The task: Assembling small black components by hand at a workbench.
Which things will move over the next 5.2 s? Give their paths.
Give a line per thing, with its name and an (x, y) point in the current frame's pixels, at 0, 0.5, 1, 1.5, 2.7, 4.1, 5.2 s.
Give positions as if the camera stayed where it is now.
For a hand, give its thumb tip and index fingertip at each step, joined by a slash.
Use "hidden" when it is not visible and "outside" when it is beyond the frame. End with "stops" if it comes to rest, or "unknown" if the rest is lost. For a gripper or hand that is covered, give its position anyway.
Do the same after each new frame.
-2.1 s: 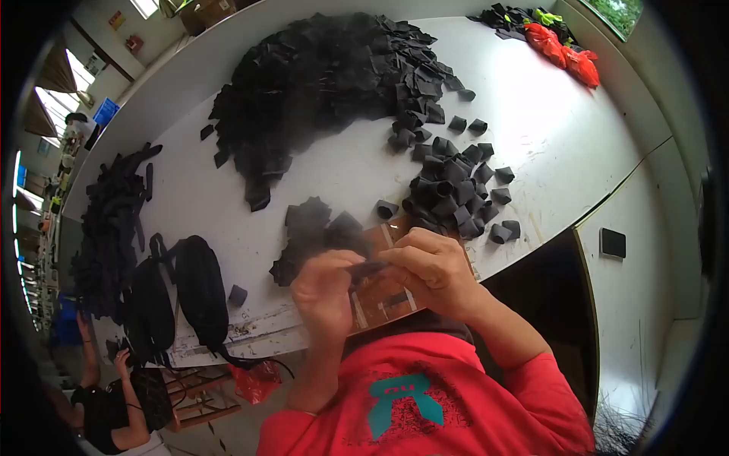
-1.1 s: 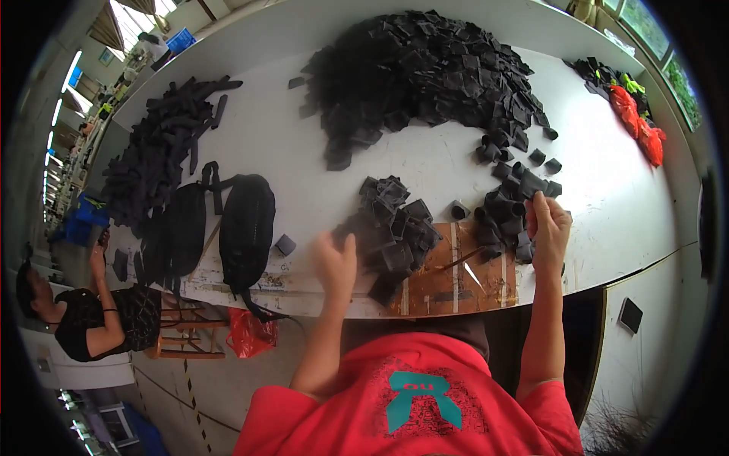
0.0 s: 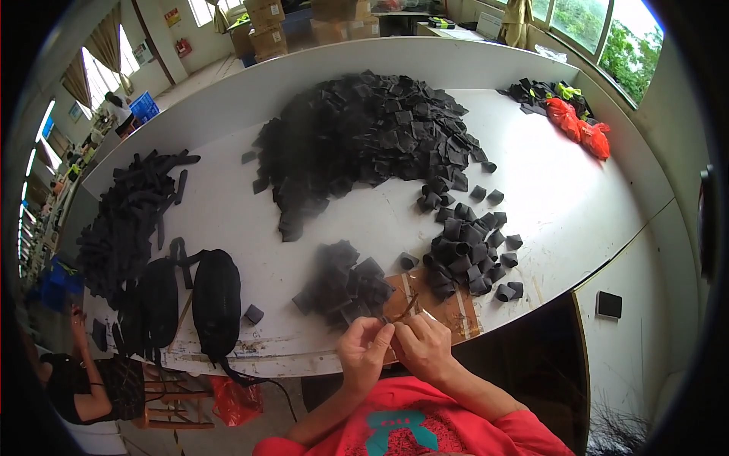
small black fabric piece: (386, 323) (387, 325) (387, 326) (390, 325) (410, 298) (400, 299) (478, 226)
left hand: (390, 328)/(384, 329) (380, 327)/(382, 327) (382, 327)/(382, 328) (385, 331)/(385, 329) (393, 298)/(396, 285) (415, 297)/(418, 286) (319, 250)/(309, 244)
right hand: (394, 338)/(401, 333) (399, 339)/(401, 335) (394, 345)/(394, 338) (393, 337)/(395, 326) (419, 273)/(417, 293) (409, 306)/(416, 293) (489, 233)/(482, 248)

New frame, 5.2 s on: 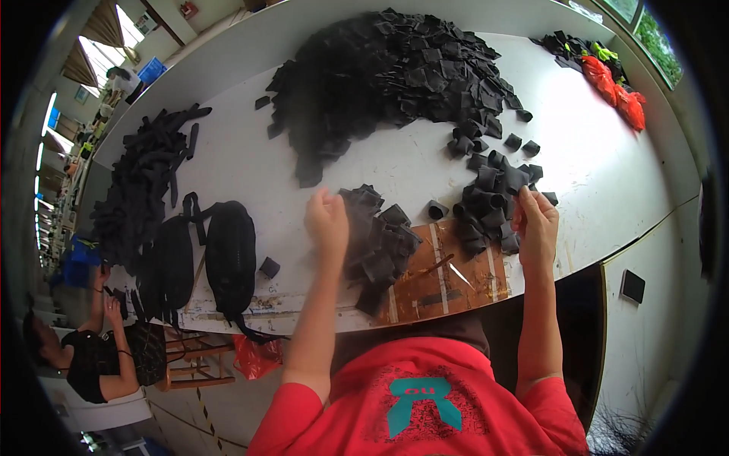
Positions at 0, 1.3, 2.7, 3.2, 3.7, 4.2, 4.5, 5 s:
small black fabric piece: hidden (431, 277) (442, 286) (443, 264) (439, 256) (432, 256) stops
left hand: (338, 197)/(327, 191) (422, 269)/(423, 273) (423, 279)/(424, 267) (434, 259)/(428, 229) (434, 250)/(438, 237) (413, 248)/(421, 246) (396, 250)/(406, 247) (436, 261)/(436, 253)
right hand: (527, 188)/(518, 204) (436, 286)/(442, 278) (460, 262)/(459, 287) (447, 246)/(448, 257) (438, 237)/(438, 257) (433, 274)/(447, 252) (444, 262)/(444, 251) (445, 268)/(446, 254)

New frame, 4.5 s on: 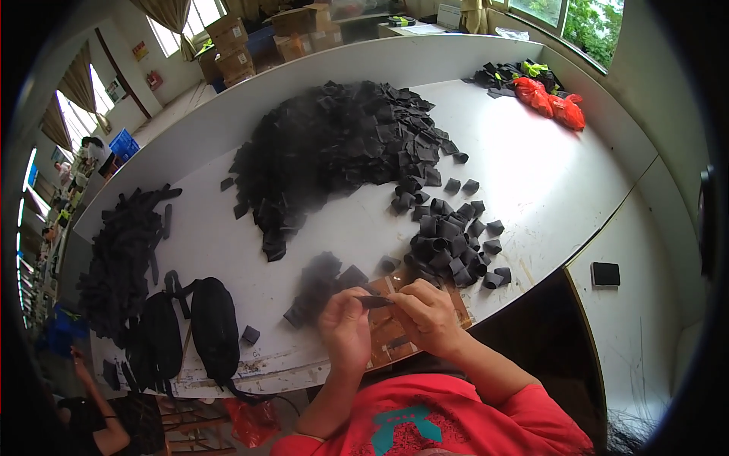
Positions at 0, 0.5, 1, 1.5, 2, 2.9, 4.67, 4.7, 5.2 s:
small black fabric piece: (375, 301) (379, 304) (391, 305) hidden hidden hidden hidden hidden hidden
small black fabric piece: hidden hidden hidden hidden (345, 320) (386, 331) (372, 301) (373, 302) (439, 206)
left hand: (351, 301)/(359, 298) (387, 305)/(386, 299) (392, 308)/(386, 309) (316, 271)/(311, 273) (325, 315)/(327, 313) (382, 334)/(382, 333) (343, 302)/(351, 296) (343, 303)/(351, 297) (347, 259)/(339, 254)
right hand: (394, 305)/(390, 295) (397, 310)/(395, 298) (403, 305)/(398, 298) (458, 225)/(451, 236) (373, 348)/(376, 336) (392, 340)/(395, 327) (388, 308)/(393, 293) (388, 307)/(393, 294) (450, 220)/(440, 223)

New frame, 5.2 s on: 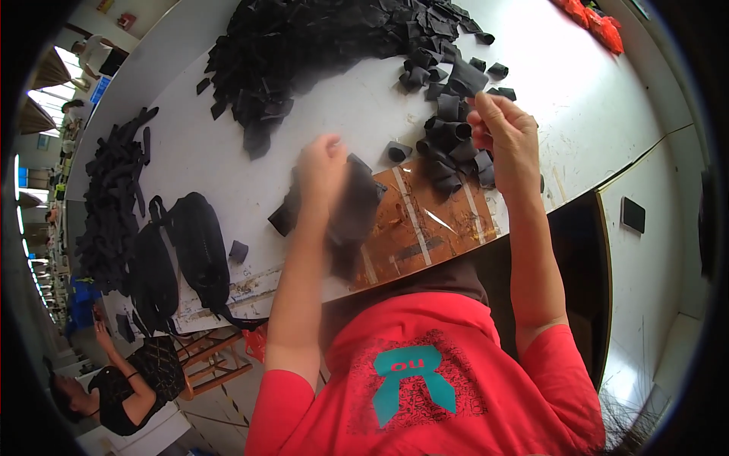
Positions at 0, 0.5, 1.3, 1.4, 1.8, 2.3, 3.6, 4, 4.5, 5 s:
small black fabric piece: hidden hidden (387, 235) (387, 231) (395, 235) (396, 224) (388, 213) (403, 206) (402, 208) (393, 202)
left hand: (343, 146)/(334, 141) (324, 159)/(327, 154) (376, 236)/(376, 228) (385, 241)/(384, 235) (379, 233)/(373, 226) (376, 223)/(364, 203) (365, 217)/(368, 198) (392, 206)/(395, 191) (394, 209)/(394, 203) (380, 222)/(370, 187)
right hand: (483, 97)/(468, 102) (393, 262)/(399, 244) (391, 256)/(403, 236) (396, 253)/(402, 230) (405, 233)/(407, 217) (403, 204)/(415, 227) (409, 208)/(409, 197) (404, 218)/(411, 197) (409, 218)/(414, 202) (414, 205)/(416, 188)

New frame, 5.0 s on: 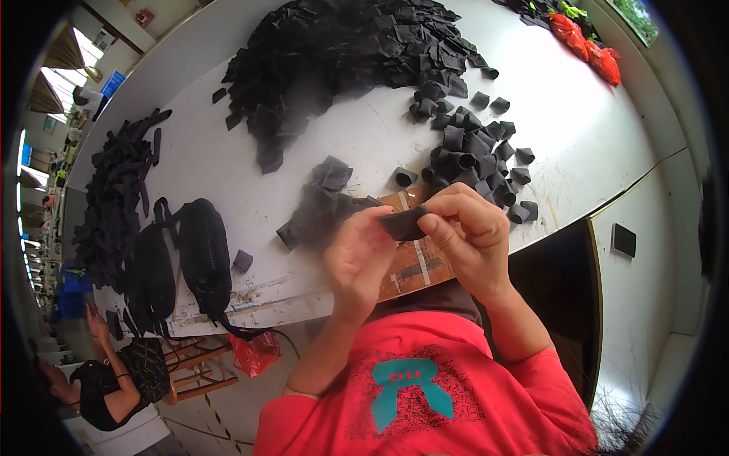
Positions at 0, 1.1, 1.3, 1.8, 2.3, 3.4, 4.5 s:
small black fabric piece: hidden hidden hidden (306, 155) (342, 233) (374, 264) (421, 231)
left hand: (390, 241)/(383, 209) (387, 184)/(381, 180) (316, 162)/(308, 156) (300, 160)/(296, 162) (319, 236)/(319, 234) (364, 270)/(358, 253) (414, 230)/(418, 217)
right hand: (423, 227)/(425, 212) (475, 162)/(477, 157) (501, 135)/(502, 133) (441, 248)/(438, 243) (346, 242)/(355, 237) (386, 258)/(385, 256) (407, 257)/(425, 207)

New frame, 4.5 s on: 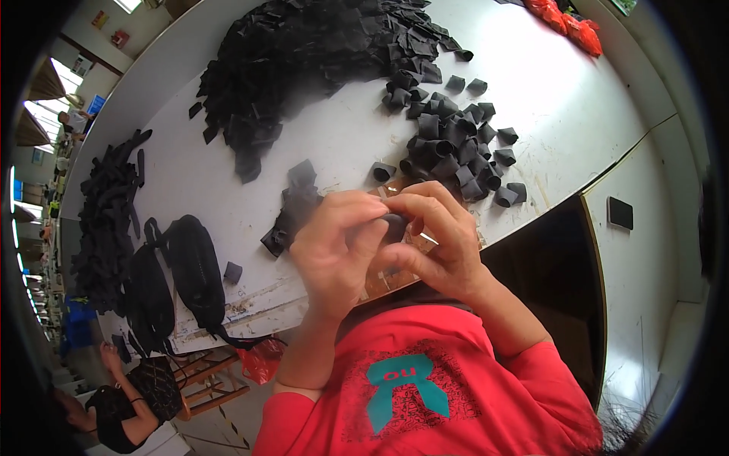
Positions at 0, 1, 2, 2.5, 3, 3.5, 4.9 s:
small black fabric piece: (392, 227) (440, 127) hidden hidden hidden hidden hidden
small black fabric piece: hidden hidden (391, 262) (383, 247) (385, 263) (380, 235) hidden
left hand: (384, 226)/(387, 213) (299, 164)/(285, 158) (369, 267)/(372, 260) (387, 262)/(386, 261) (370, 257)/(366, 247) (363, 241)/(369, 217) (298, 179)/(290, 179)
right hand: (381, 255)/(394, 202) (453, 129)/(450, 140) (390, 244)/(387, 251) (391, 263)/(392, 251) (400, 254)/(402, 264) (383, 213)/(388, 231) (464, 173)/(469, 175)

